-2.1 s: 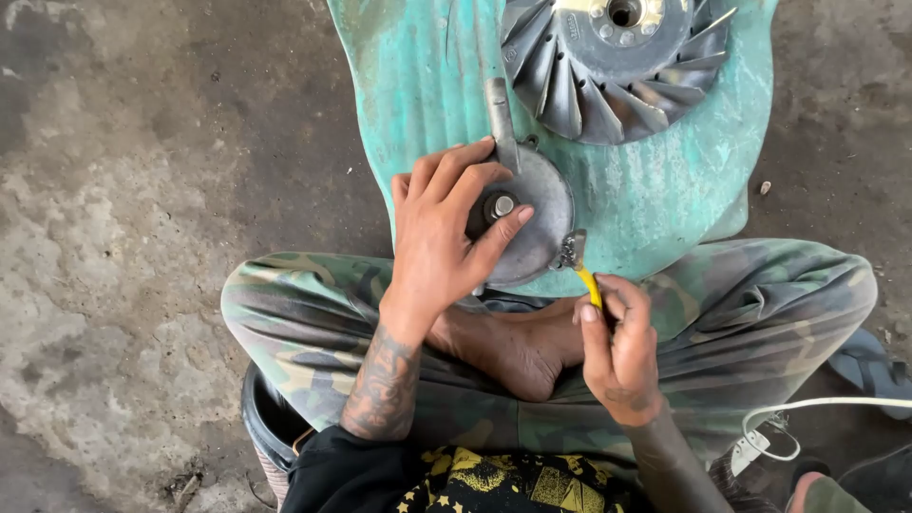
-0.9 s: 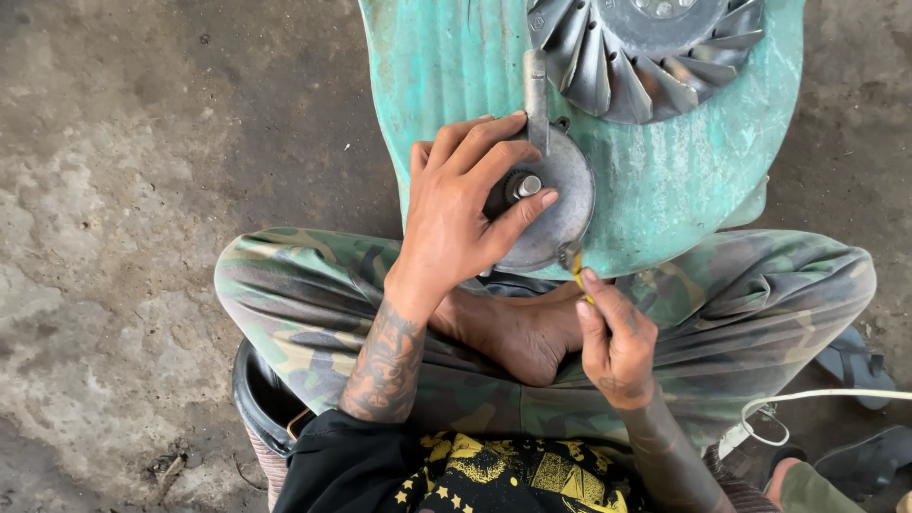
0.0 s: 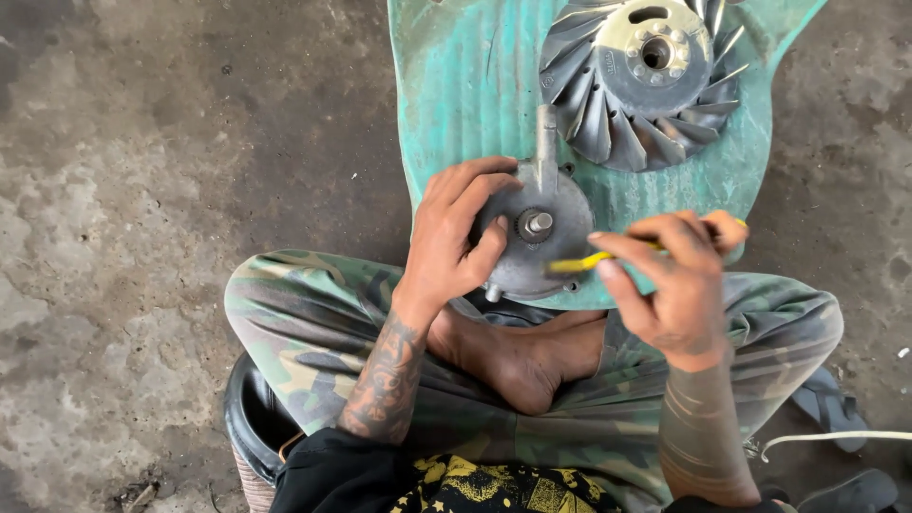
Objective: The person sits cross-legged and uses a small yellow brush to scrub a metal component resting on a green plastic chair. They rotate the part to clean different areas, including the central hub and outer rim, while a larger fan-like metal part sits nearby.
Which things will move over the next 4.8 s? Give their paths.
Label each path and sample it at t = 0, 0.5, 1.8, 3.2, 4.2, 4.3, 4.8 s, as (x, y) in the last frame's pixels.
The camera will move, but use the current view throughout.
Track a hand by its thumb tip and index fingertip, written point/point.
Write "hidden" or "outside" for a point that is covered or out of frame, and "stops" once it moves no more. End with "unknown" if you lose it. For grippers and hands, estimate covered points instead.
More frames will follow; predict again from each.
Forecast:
small yellow brush: (634, 249) (640, 188) (644, 184) (656, 171) (658, 180) (626, 198) (667, 179)
round metal cover with shaft and tube: (532, 228) (534, 231) (536, 230) (539, 212) stops
left hand: (501, 222)/(521, 188) (498, 220)/(522, 188) (498, 211)/(522, 186) (501, 144)/(506, 144) (497, 146)/(503, 153) stops
right hand: (599, 257)/(591, 242) (609, 191)/(628, 191) (609, 184)/(623, 199) (613, 158)/(630, 179) (621, 164)/(630, 190) (587, 195)/(604, 216) (639, 166)/(647, 194)

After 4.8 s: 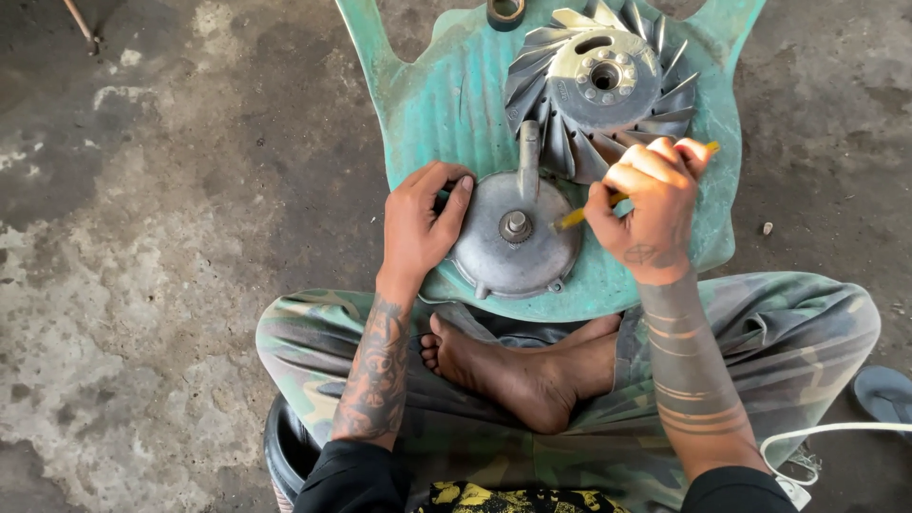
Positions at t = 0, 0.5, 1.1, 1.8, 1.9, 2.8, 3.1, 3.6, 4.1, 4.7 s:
small yellow brush: (633, 188) (620, 197) (627, 190) (623, 193) (611, 200) stops
right hand: (604, 179)/(617, 204) (584, 186)/(599, 213) (593, 182)/(606, 205) (589, 185)/(602, 207) (573, 194)/(591, 216) (577, 191)/(593, 216) (580, 189)/(597, 214) (577, 196)/(598, 221) (587, 186)/(602, 213) (577, 193)/(596, 216)

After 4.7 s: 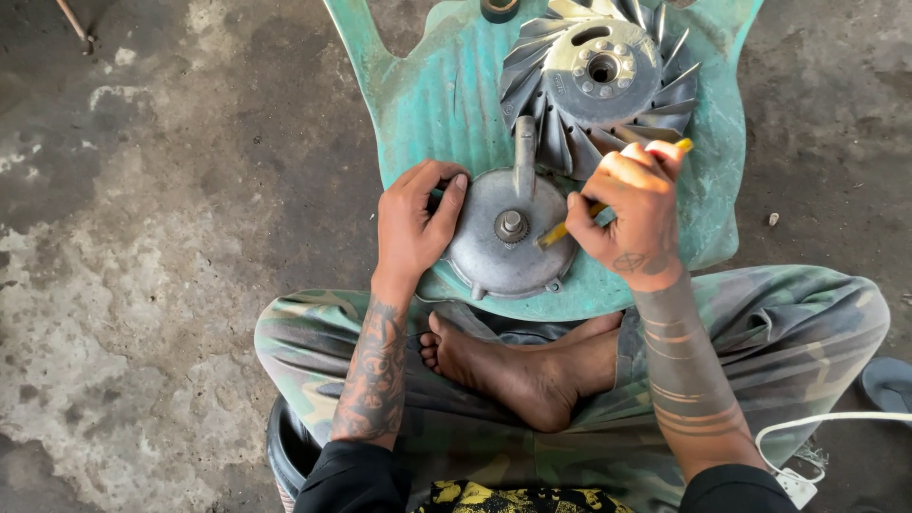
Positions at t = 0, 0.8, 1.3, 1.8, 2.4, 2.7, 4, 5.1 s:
right hand: (576, 189)/(596, 212) (574, 182)/(597, 209) (570, 185)/(594, 213) (569, 178)/(598, 200) (564, 178)/(593, 205) (563, 185)/(587, 206) stops

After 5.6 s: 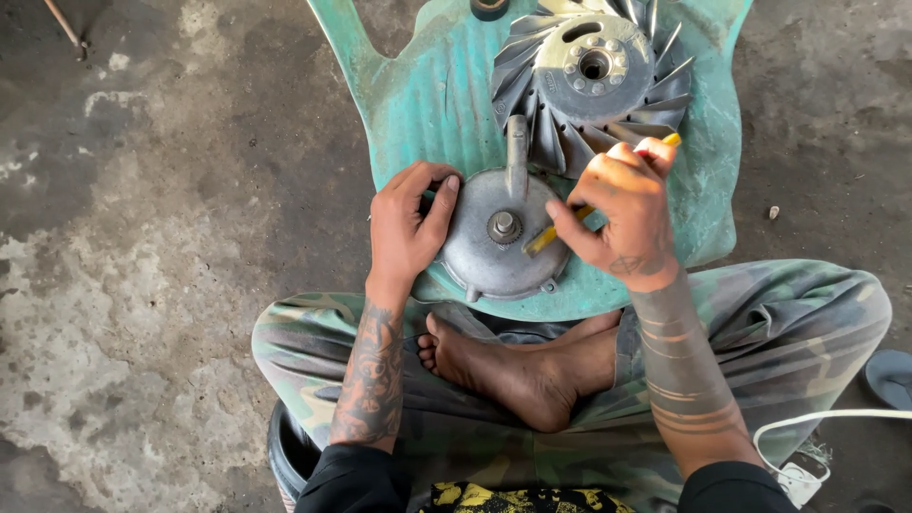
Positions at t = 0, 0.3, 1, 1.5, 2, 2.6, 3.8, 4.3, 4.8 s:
small yellow brush: (600, 197) (608, 189) (613, 189) (617, 184) (612, 187) (622, 182) (611, 189) (605, 194) (606, 195)
right hand: (543, 196)/(578, 216) (549, 189)/(585, 210) (553, 184)/(589, 203) (563, 171)/(596, 198) (554, 179)/(586, 201) (568, 164)/(600, 195) (553, 184)/(586, 203) (547, 194)/(581, 213) (548, 192)/(582, 210)

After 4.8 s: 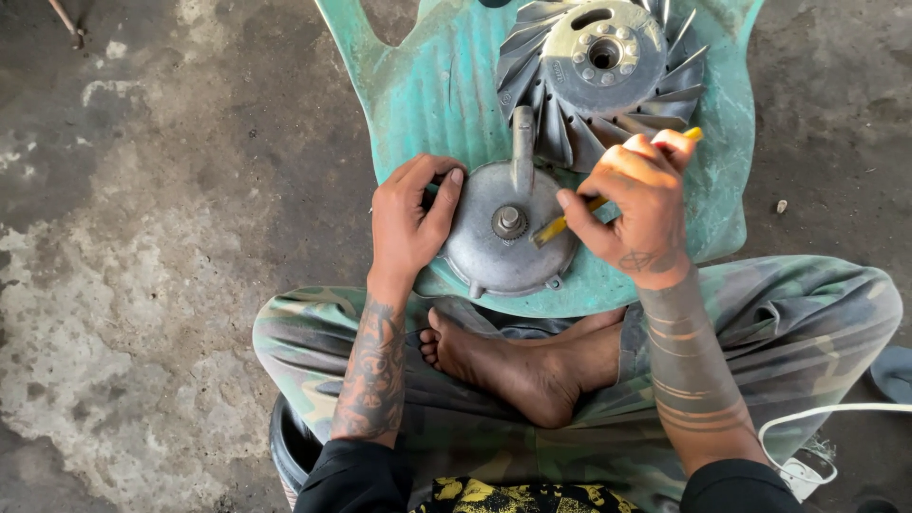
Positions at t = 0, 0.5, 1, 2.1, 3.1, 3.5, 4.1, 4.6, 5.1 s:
small yellow brush: (614, 190) (628, 179) (626, 181) (626, 181) (612, 191) (627, 181) (635, 180) (630, 182) (616, 192)
right hand: (555, 186)/(590, 205) (566, 163)/(603, 194) (567, 167)/(601, 196) (565, 171)/(602, 196) (552, 192)/(585, 210) (569, 171)/(602, 200) (589, 168)/(614, 195) (585, 169)/(609, 198) (570, 177)/(599, 208)

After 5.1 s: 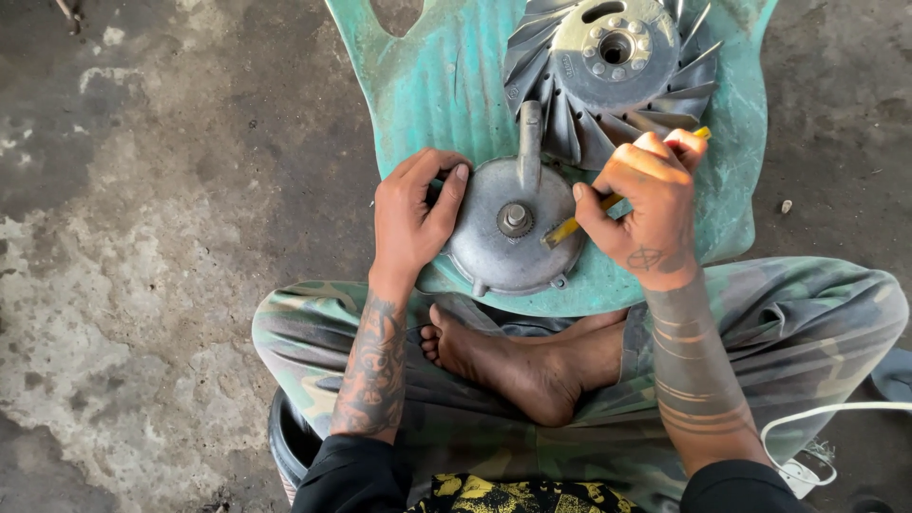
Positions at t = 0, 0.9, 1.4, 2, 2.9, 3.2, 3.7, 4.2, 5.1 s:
small yellow brush: (624, 190) (622, 189) (629, 185) (624, 187) (627, 185) (629, 183) (627, 187) (642, 176) (814, 222)
round metal cover with shaft and tube: (514, 222) (515, 222) (516, 223) (516, 223) (514, 223) (514, 222) (515, 222) (515, 222) (534, 224)
left hand: (460, 165)/(469, 171) (460, 166)/(469, 172) (461, 165)/(470, 171) (461, 165)/(470, 172) (462, 164)/(469, 171) (461, 164)/(468, 170) (461, 163)/(470, 170) (461, 162)/(470, 171) (547, 223)/(502, 160)
right hand: (578, 174)/(607, 206) (564, 183)/(598, 207) (569, 174)/(605, 203) (568, 174)/(602, 203) (564, 177)/(602, 205) (567, 171)/(604, 199) (566, 176)/(603, 208) (586, 152)/(618, 191) (803, 237)/(816, 198)

